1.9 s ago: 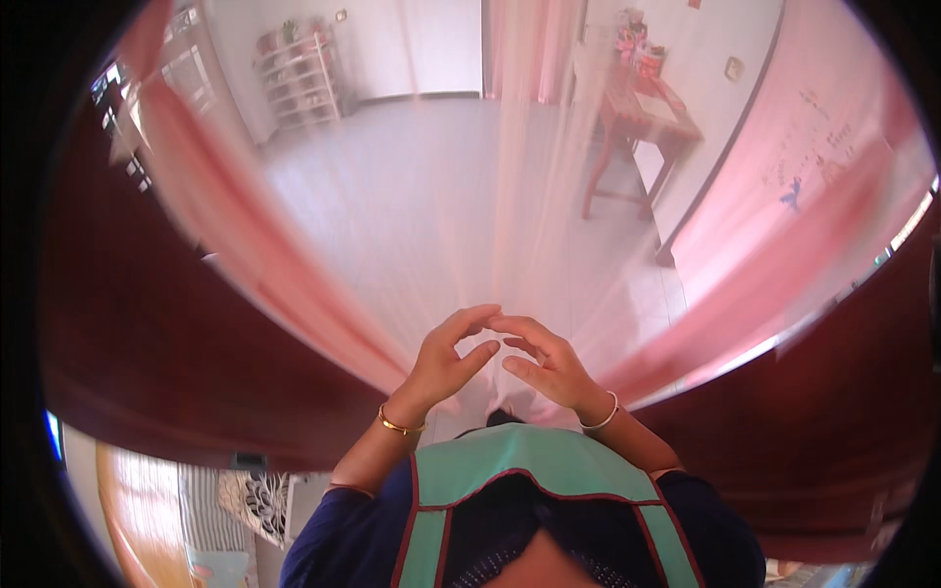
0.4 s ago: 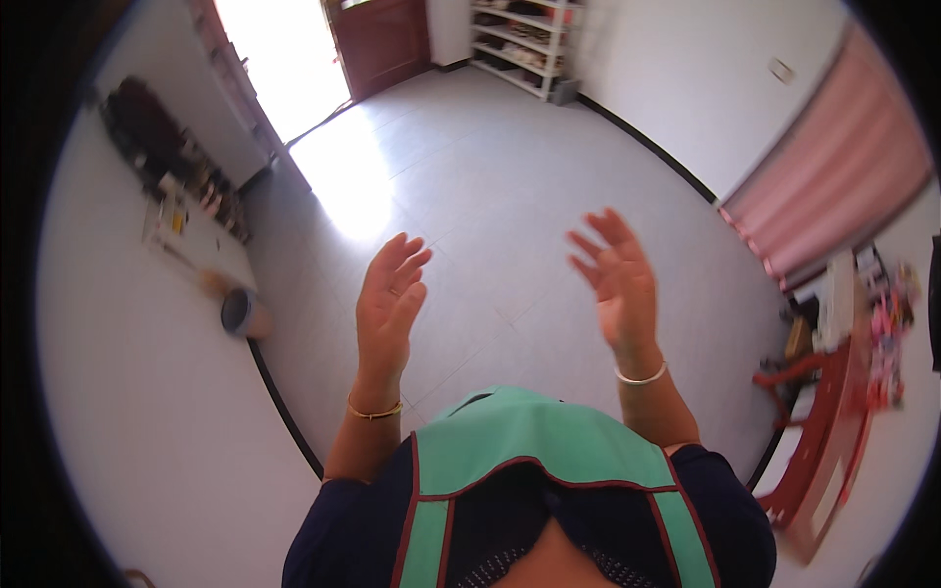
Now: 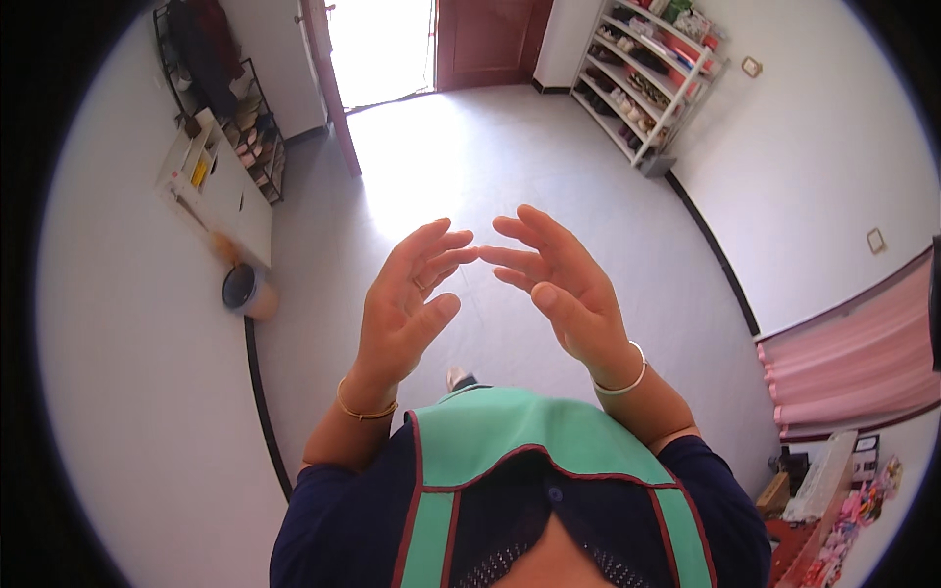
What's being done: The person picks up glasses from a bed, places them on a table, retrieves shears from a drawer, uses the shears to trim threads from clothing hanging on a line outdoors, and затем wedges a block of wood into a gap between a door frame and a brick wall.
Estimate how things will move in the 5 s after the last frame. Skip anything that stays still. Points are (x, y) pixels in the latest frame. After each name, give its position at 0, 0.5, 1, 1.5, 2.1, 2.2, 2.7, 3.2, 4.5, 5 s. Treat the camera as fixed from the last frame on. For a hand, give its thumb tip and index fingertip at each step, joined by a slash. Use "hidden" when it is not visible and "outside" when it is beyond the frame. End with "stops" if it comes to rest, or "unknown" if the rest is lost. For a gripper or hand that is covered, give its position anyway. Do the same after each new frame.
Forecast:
striped mesh screen curtain: (382, 47) (382, 47) (382, 47) (382, 47) (382, 47) (382, 47) outside outside hidden hidden
left hand: (453, 292)/(444, 220) outside outside outside outside outside outside outside outside outside
right hand: (531, 287)/(525, 204) outside outside outside outside outside outside outside outside outside

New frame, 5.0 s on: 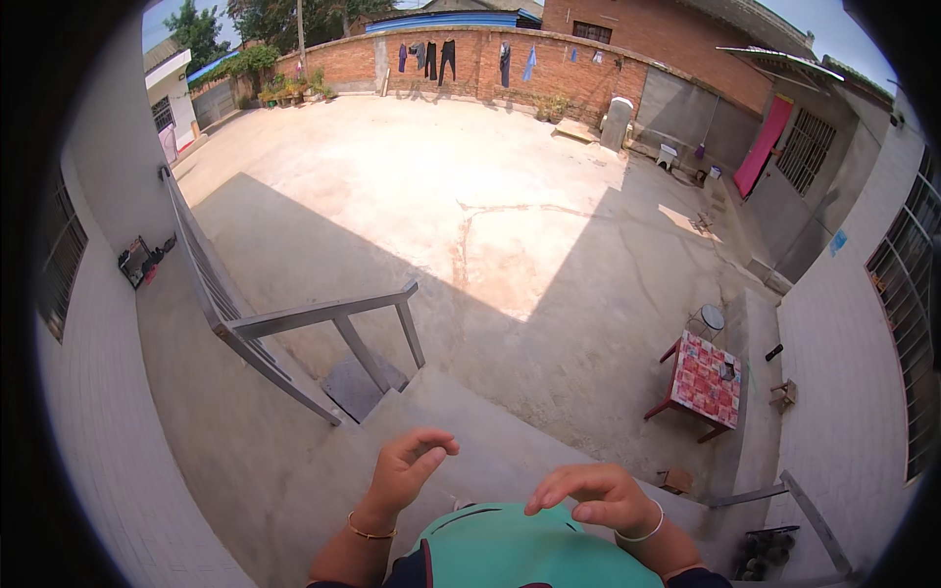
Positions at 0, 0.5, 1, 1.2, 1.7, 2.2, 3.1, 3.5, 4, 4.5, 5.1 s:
left hand: (441, 453)/(448, 438) (478, 355)/(482, 346) (480, 284)/(483, 279) (465, 276)/(466, 271) (459, 238)/(459, 236) (450, 181)/(451, 180) (417, 138)/(417, 138) (416, 123)/(417, 123) (398, 116)/(398, 116) (400, 99)/(401, 99) (377, 97)/(377, 97)
right hand: (576, 514)/(545, 507) (568, 375)/(555, 370) (549, 291)/(541, 288) (510, 270)/(504, 267) (491, 226)/(486, 228) (465, 181)/(462, 183) (431, 132)/(428, 132) (432, 123)/(431, 124) (411, 110)/(409, 111) (412, 102)/(411, 102) (389, 93)/(388, 93)

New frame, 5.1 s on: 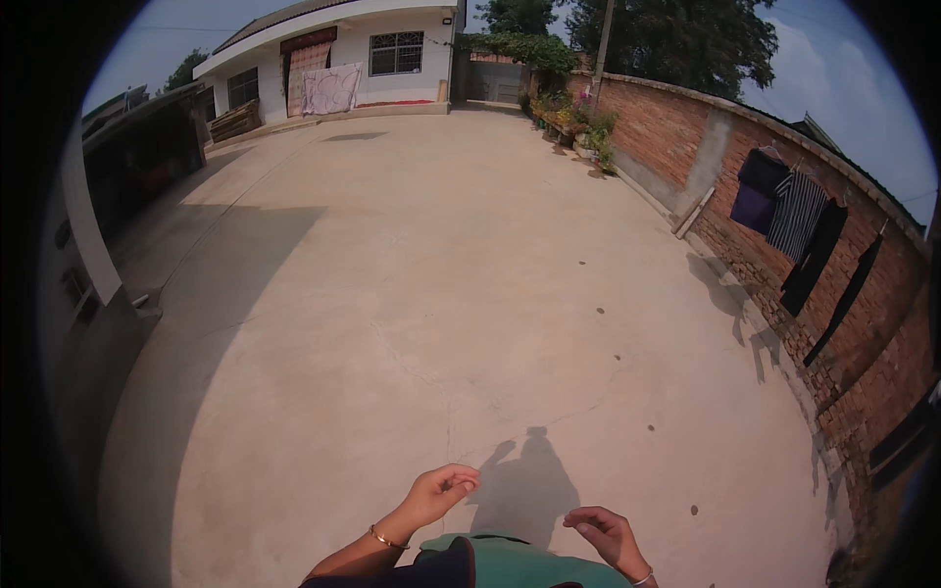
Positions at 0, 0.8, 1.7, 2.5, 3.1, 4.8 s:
left hand: (470, 486)/(477, 477) (579, 256)/(580, 251) (626, 185)/(627, 184) (683, 175)/(687, 175) (732, 156)/(735, 156) (756, 149)/(758, 147)
right hand: (583, 527)/(576, 517) (633, 259)/(628, 258) (655, 189)/(652, 190) (694, 173)/(695, 173) (736, 158)/(739, 154) (777, 156)/(780, 157)

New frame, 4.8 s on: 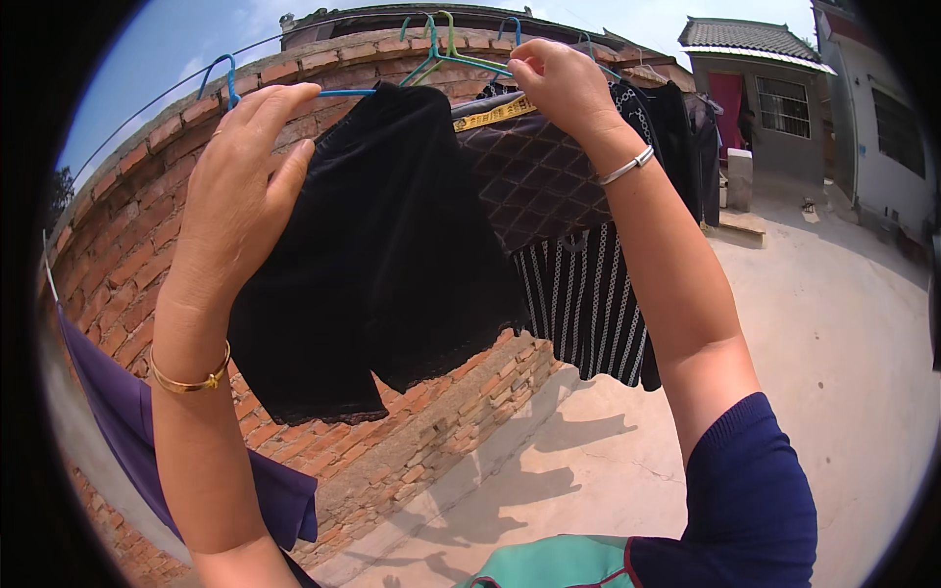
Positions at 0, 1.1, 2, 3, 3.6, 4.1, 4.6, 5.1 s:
black shorts on blue hanger: (375, 250) (208, 354) hidden hidden hidden hidden hidden hidden
diamond-patterned underwear on green hanger: (529, 176) (325, 270) hidden hidden hidden hidden hidden hidden
weathered gray wooden plank: (286, 583) (286, 583) (286, 583) outside hidden hidden hidden hidden
left hand: (300, 143)/(305, 101) (235, 387)/(220, 355) (237, 580)/(229, 573) unknown
right hand: (511, 61)/(518, 58) (235, 359)/(199, 322) (236, 564)/(231, 558) unknown

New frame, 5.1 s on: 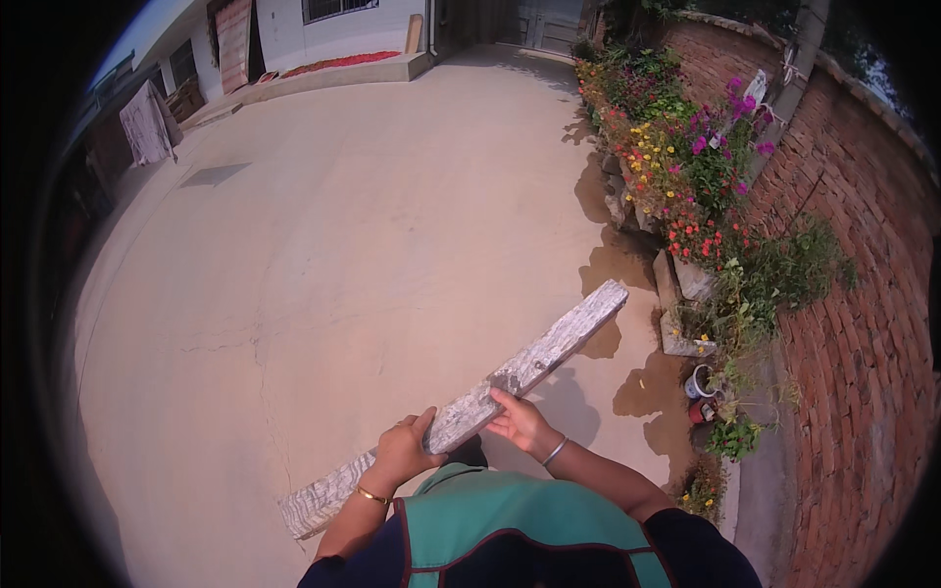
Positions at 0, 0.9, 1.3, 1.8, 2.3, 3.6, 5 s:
weathered gray wooden plank: (470, 412) (503, 112) (518, 90) (518, 65) (520, 51) (529, 36) (553, 32)
left hand: (441, 455)/(432, 407) (483, 137)/(482, 123) (506, 102)/(511, 94) (505, 76)/(505, 70) (509, 60)/(511, 56) (520, 42)/(520, 38) (544, 38)/(545, 35)
right hand: (492, 390)/(485, 392) (509, 126)/(505, 130) (532, 105)/(528, 110) (520, 75)/(518, 79) (525, 57)/(522, 60) (529, 40)/(528, 42) (551, 34)/(551, 35)

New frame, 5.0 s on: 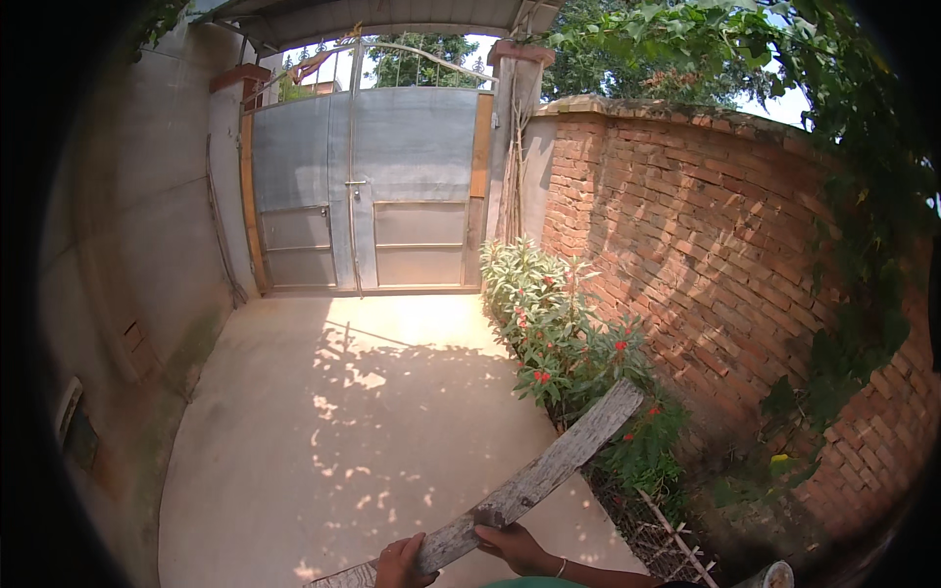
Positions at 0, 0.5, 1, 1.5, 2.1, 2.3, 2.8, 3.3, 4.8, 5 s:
weathered gray wooden plank: (497, 510) (451, 330) (451, 263) (432, 231) (469, 214) (477, 213) (491, 221) (496, 224) hidden hidden
left hand: (440, 576)/(424, 536) (406, 369)/(403, 339) (412, 290)/(412, 272) (434, 245)/(438, 239) (466, 220)/(467, 218) (474, 224)/(475, 222) (489, 233)/(489, 231) (499, 232)/(501, 232) (455, 276)/(451, 281) (467, 310)/(464, 317)
right hand: (480, 529)/(477, 518) (439, 331)/(438, 334) (426, 261)/(427, 265) (439, 240)/(443, 237) (468, 214)/(474, 209) (476, 206)/(478, 200) (490, 214)/(490, 213) (490, 219)/(492, 219) (436, 271)/(440, 275) (433, 303)/(437, 311)

